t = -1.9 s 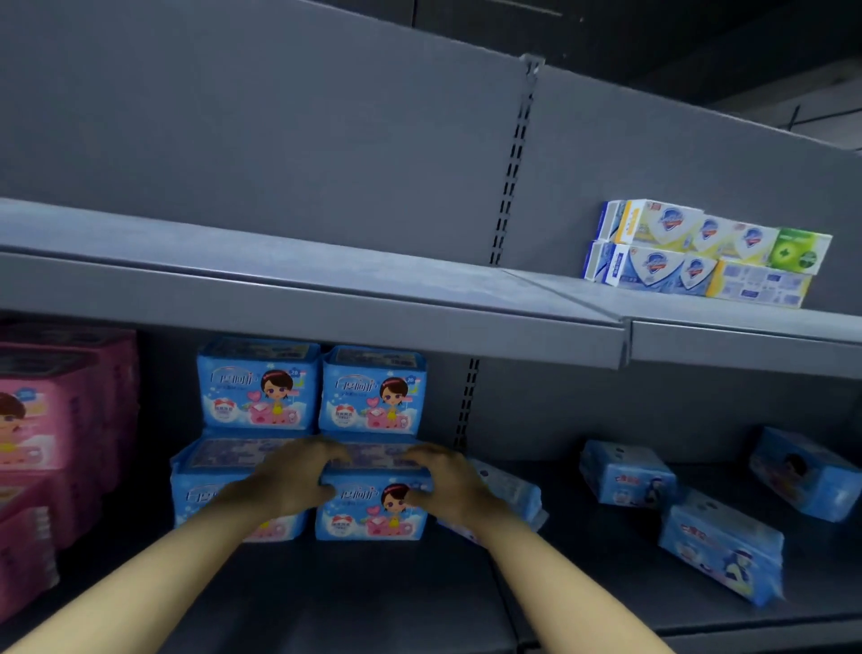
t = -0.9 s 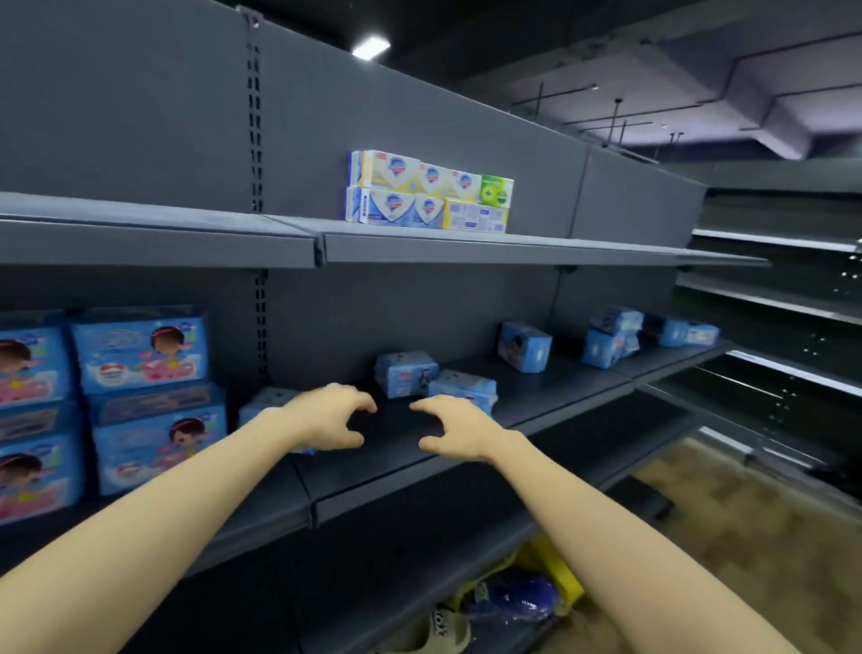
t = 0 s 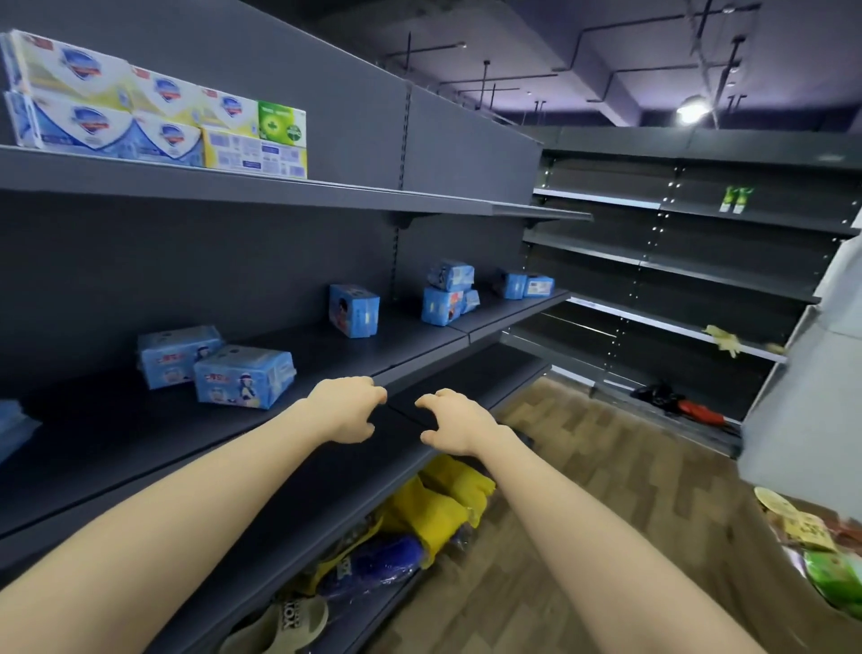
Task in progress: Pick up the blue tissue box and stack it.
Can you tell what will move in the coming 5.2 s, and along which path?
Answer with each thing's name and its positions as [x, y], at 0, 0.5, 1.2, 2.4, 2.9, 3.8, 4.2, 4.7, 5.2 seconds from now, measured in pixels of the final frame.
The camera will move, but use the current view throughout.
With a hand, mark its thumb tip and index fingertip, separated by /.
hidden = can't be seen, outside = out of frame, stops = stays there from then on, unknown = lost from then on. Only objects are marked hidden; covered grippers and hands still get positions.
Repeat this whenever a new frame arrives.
blue tissue pack with cartoon girl: [353, 310] [353, 310] [353, 310] [355, 310] [353, 311] [362, 309] [366, 301] [356, 306] [337, 297]
left hand: [375, 416]/[388, 392] [391, 402]/[401, 383] [359, 346]/[368, 331] [343, 324]/[337, 311] [337, 331]/[332, 320] [347, 324]/[328, 288] [360, 315]/[341, 266] [374, 326]/[358, 283] [354, 304]/[320, 278]
right hand: [421, 430]/[415, 394] [430, 419]/[425, 389] [403, 350]/[401, 332] [348, 304]/[355, 291] [348, 301]/[356, 287] [387, 287]/[385, 291] [387, 292]/[378, 300] [369, 285]/[373, 287] [373, 287]/[367, 290]

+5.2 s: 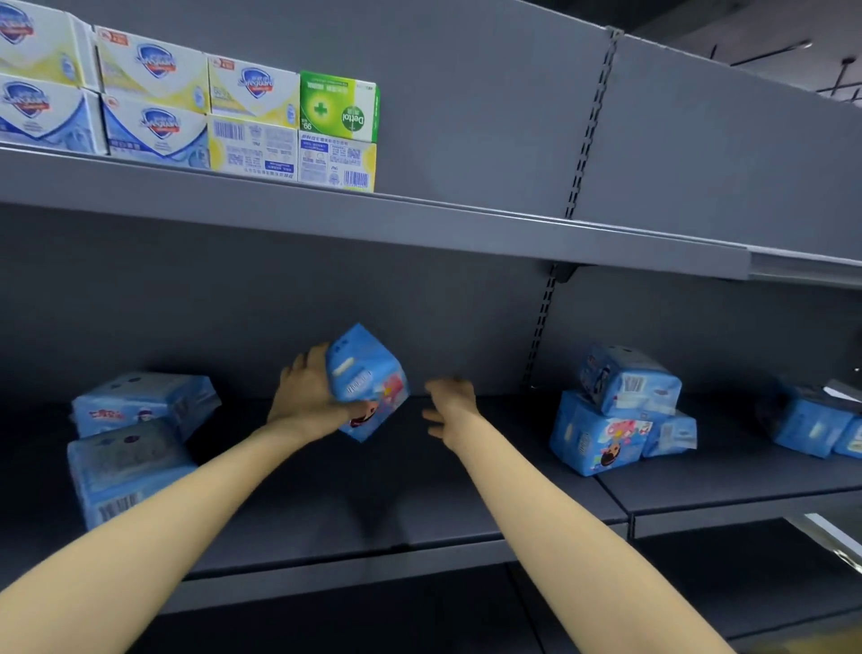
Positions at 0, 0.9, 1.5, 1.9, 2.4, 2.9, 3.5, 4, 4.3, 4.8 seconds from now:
blue tissue pack with cartoon girl: [365, 380] [297, 408] [198, 481] [166, 511] [176, 560] [102, 474] [75, 537] outside outside hidden
left hand: [370, 403]/[337, 345] [283, 421]/[252, 366] [161, 524]/[145, 411] [118, 594]/[85, 428] [68, 622]/[107, 551] [91, 542]/outside outside outside outside unknown
right hand: [428, 378]/[429, 377] [314, 424]/[339, 376] [229, 530]/[263, 425] [202, 583]/[255, 437] [254, 501]/[253, 512] [176, 433]/[134, 469] [115, 583]/[146, 476] outside outside unknown

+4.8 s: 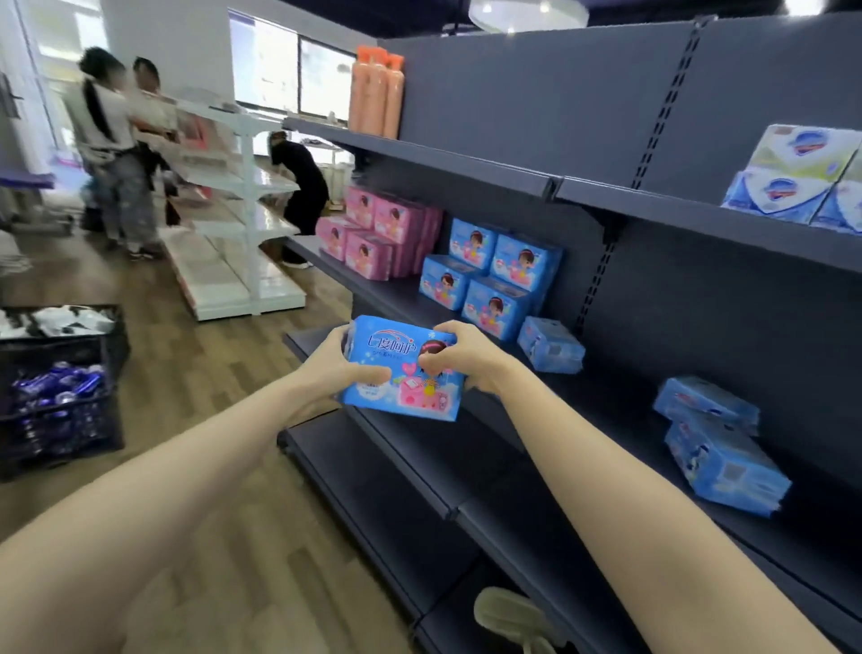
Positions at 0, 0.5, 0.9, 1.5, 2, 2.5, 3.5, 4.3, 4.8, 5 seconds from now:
blue tissue pack with cartoon girl: [401, 368] [318, 351] [294, 350] [268, 368] [242, 331] [317, 280] [438, 244] [455, 246] stops
left hand: [386, 378]/[372, 341] [303, 362]/[290, 334] [296, 354]/[266, 334] [269, 355]/[245, 353] [233, 322]/[217, 308] [304, 266]/[302, 250] [429, 239]/[437, 218] [449, 239]/[458, 221] stops
right hand: [422, 366]/[428, 343] [326, 349]/[337, 327] [306, 343]/[310, 323] [279, 361]/[280, 340] [249, 324]/[258, 308] [317, 275]/[331, 262] [439, 247]/[459, 228] [457, 242]/[477, 228] stops

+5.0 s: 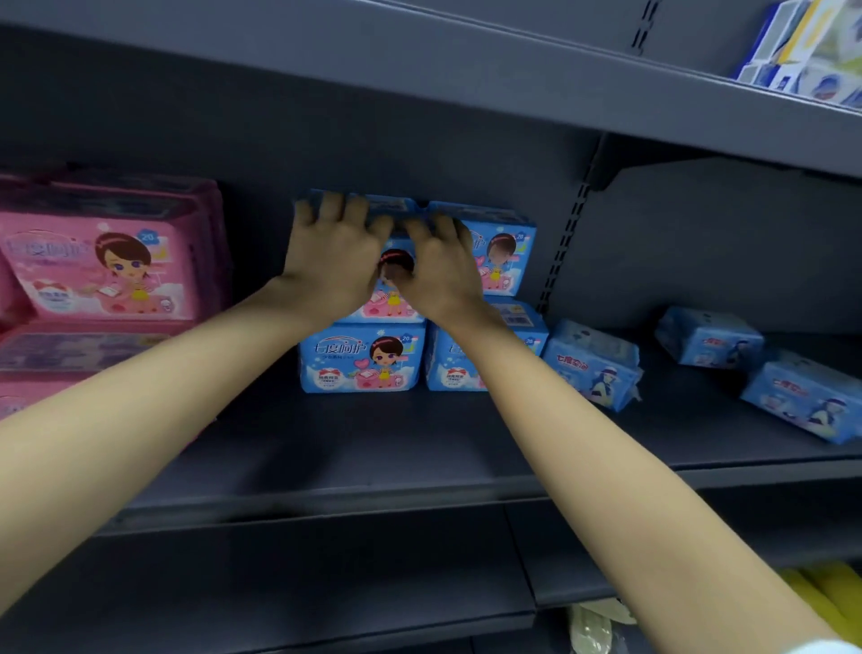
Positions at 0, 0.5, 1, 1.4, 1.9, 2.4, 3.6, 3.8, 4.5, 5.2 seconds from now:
left hand: [367, 262]/[371, 213] [565, 343]/[586, 296] [784, 452]/[802, 411] outside outside outside outside outside outside outside
right hand: [390, 261]/[404, 218] [602, 346]/[625, 305] [825, 463]/[851, 426] outside outside outside outside outside outside outside

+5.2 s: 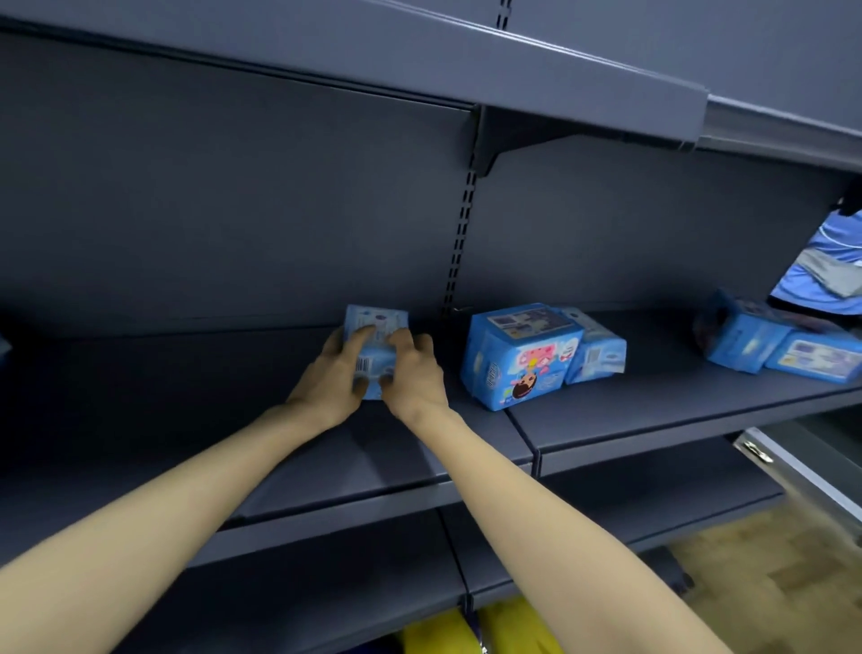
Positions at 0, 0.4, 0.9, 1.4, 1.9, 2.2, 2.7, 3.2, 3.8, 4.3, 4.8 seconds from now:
blue tissue pack with cartoon girl: [521, 356] [521, 356] [521, 355] [519, 352] [508, 321] [503, 291] [450, 327] [168, 428] outside outside hidden
left hand: [367, 374]/[367, 318] [430, 324]/[427, 268] [520, 369]/[502, 289] [519, 367]/[484, 296] [506, 335]/[460, 270] [505, 321]/[463, 276] [450, 414]/[453, 332] [62, 446]/[45, 307] outside unknown
right hand: [388, 373]/[390, 335] [454, 313]/[449, 284] [541, 328]/[563, 315] [536, 323]/[551, 317] [549, 330]/[552, 325] [505, 304]/[518, 291] [445, 336]/[539, 314] [156, 399]/[251, 336] outside outside unknown

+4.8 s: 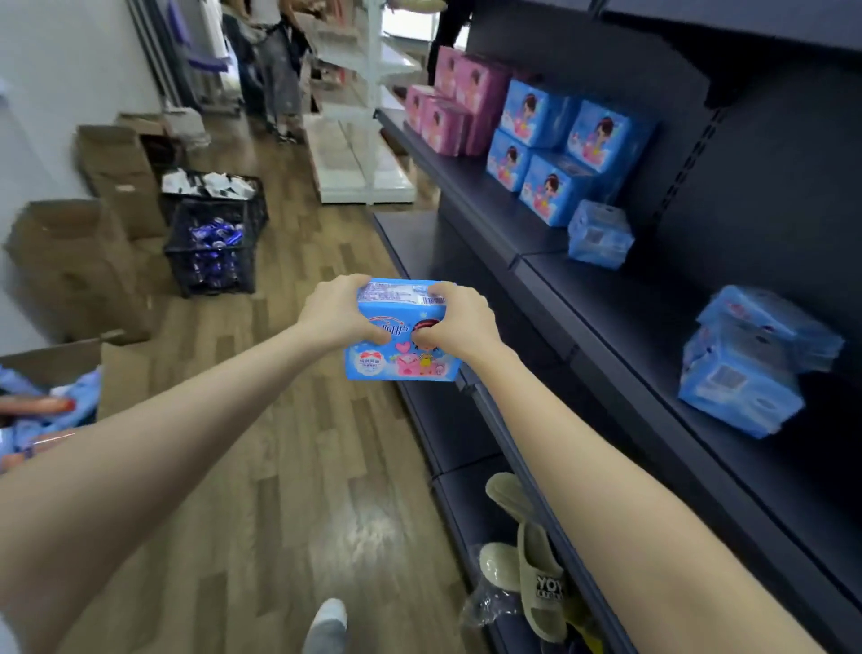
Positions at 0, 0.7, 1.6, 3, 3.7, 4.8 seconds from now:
blue tissue pack with cartoon girl: [401, 330] [278, 267] [320, 211] [384, 134] [471, 137] [564, 135]
left hand: [388, 337]/[373, 286] [273, 266]/[253, 249] [314, 208]/[305, 182] [382, 128]/[387, 110] [470, 125]/[486, 105] [552, 133]/[568, 108]
right hand: [416, 334]/[426, 292] [293, 267]/[305, 233] [326, 209]/[337, 190] [387, 133]/[405, 123] [473, 132]/[503, 120] [567, 142]/[591, 123]

